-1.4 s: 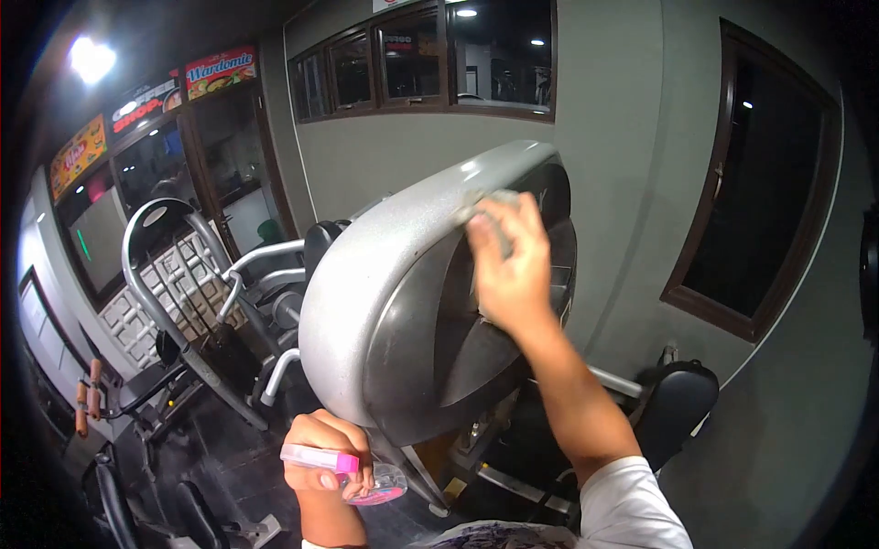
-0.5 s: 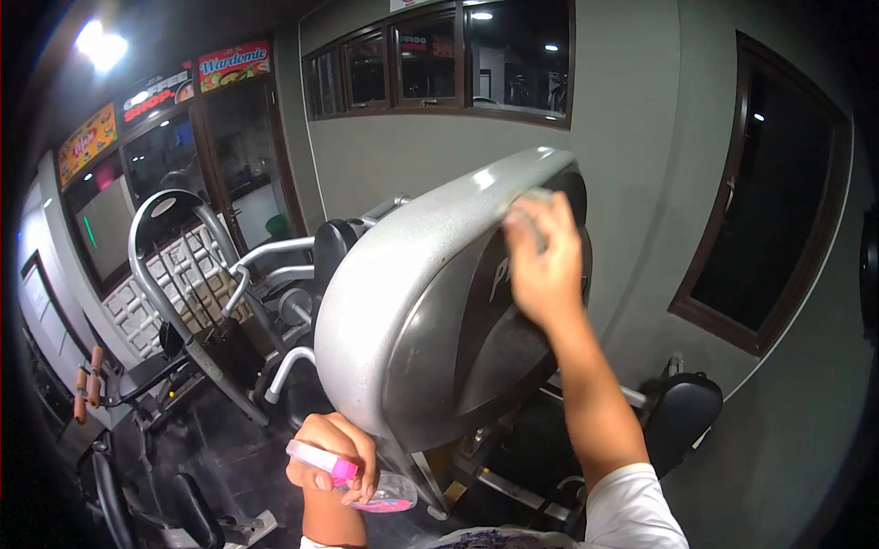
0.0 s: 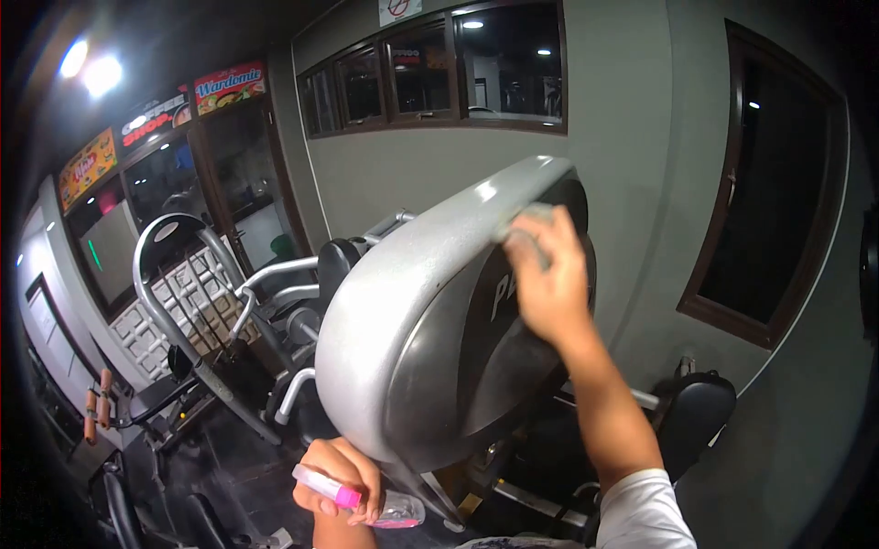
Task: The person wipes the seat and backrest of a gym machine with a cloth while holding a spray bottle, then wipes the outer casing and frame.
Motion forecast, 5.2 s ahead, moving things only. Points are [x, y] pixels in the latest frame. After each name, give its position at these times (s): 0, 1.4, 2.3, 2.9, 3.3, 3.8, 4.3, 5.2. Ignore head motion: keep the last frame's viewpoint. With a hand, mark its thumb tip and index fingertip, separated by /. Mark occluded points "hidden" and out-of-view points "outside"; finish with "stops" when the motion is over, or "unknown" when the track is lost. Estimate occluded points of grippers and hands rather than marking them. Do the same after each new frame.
clear spray bottle with pink nozzle: [365, 501] [524, 441] [607, 400] [502, 411] [510, 407] [519, 348] [521, 274] [557, 279]
grey cleaning cloth: [526, 226] [573, 201] [574, 235] [566, 193] [581, 179] [578, 178] [584, 212] [581, 211]
left hand: [325, 509]/[360, 510] [548, 438]/[492, 419] [631, 339]/[539, 335] [448, 332]/[451, 345] [477, 346]/[460, 354] [505, 248]/[479, 275] [507, 172]/[491, 187] [580, 233]/[505, 235]
right hand: [510, 239]/[514, 226] [560, 196]/[564, 185] [564, 183]/[564, 173] [566, 196]/[564, 187] [576, 181]/[576, 171] [579, 180]/[578, 171] [583, 178]/[582, 169] [584, 165]/[583, 161]

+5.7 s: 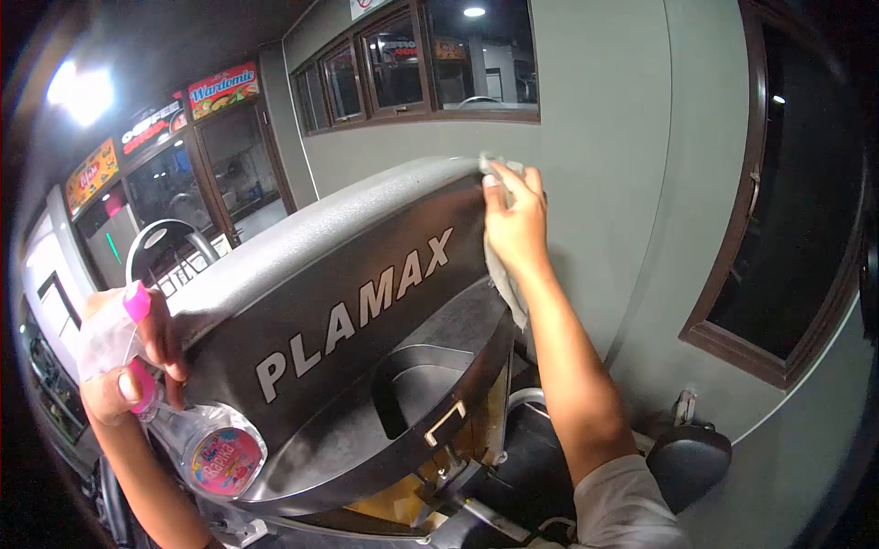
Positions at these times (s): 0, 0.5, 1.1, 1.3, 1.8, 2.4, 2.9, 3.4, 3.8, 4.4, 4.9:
clear spray bottle with pink nozzle: [176, 416] [182, 408] [173, 411] [168, 417] [166, 428] [167, 438] [155, 438] [119, 447] [99, 449] [93, 457] [100, 467]
grey cleaning cloth: [497, 233] [469, 180] [319, 271] [331, 287] [308, 321] [413, 273] [382, 296] [347, 296] [349, 303] [240, 370] [234, 348]
left hand: [130, 383]/[152, 349] [139, 384]/[156, 349] [125, 380]/[149, 343] [118, 389]/[141, 346] [117, 398]/[147, 355] [124, 410]/[156, 359] [105, 378]/[149, 345] [47, 365]/[126, 363] unknown
right hand: [494, 182]/[495, 167] [453, 199]/[454, 181] [344, 315]/[314, 285] [353, 290]/[344, 281] [332, 306]/[305, 298] [400, 230]/[391, 212] [367, 249]/[357, 229] [335, 301]/[328, 274] [359, 265]/[336, 223] [263, 372]/[241, 339] [256, 345]/[234, 325]

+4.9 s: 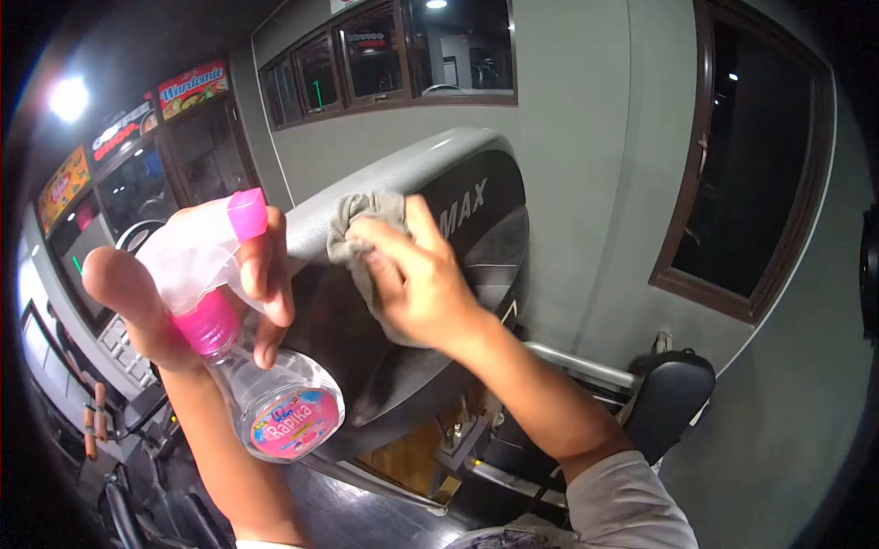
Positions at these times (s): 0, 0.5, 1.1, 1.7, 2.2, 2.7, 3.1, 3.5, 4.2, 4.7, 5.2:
clear spray bottle with pink nozzle: [244, 357] [263, 349] [408, 372] [590, 379] [587, 343] [608, 305] [586, 316] [576, 300] [560, 315] stops
grey cleaning cloth: [364, 244] [395, 252] [472, 209] [507, 217] [531, 217] [535, 215] [539, 242] [533, 272] [537, 206] stops
left hand: [74, 274]/[264, 280] [86, 257]/[269, 261] [161, 380]/[357, 289] [624, 400]/[569, 380] [607, 313]/[529, 323] [615, 272]/[578, 296] [587, 278]/[557, 301] [589, 271]/[545, 294] [571, 289]/[530, 301] [575, 295]/[539, 306] [575, 294]/[540, 306]
right hand: [387, 239]/[371, 221] [416, 222]/[398, 200] [485, 171]/[480, 153] [523, 211]/[510, 201] [542, 215]/[538, 205] [529, 221]/[537, 220] [537, 250]/[548, 239] [525, 282]/[538, 254] [530, 215]/[541, 203] [531, 226]/[535, 213] [532, 219]/[533, 213]

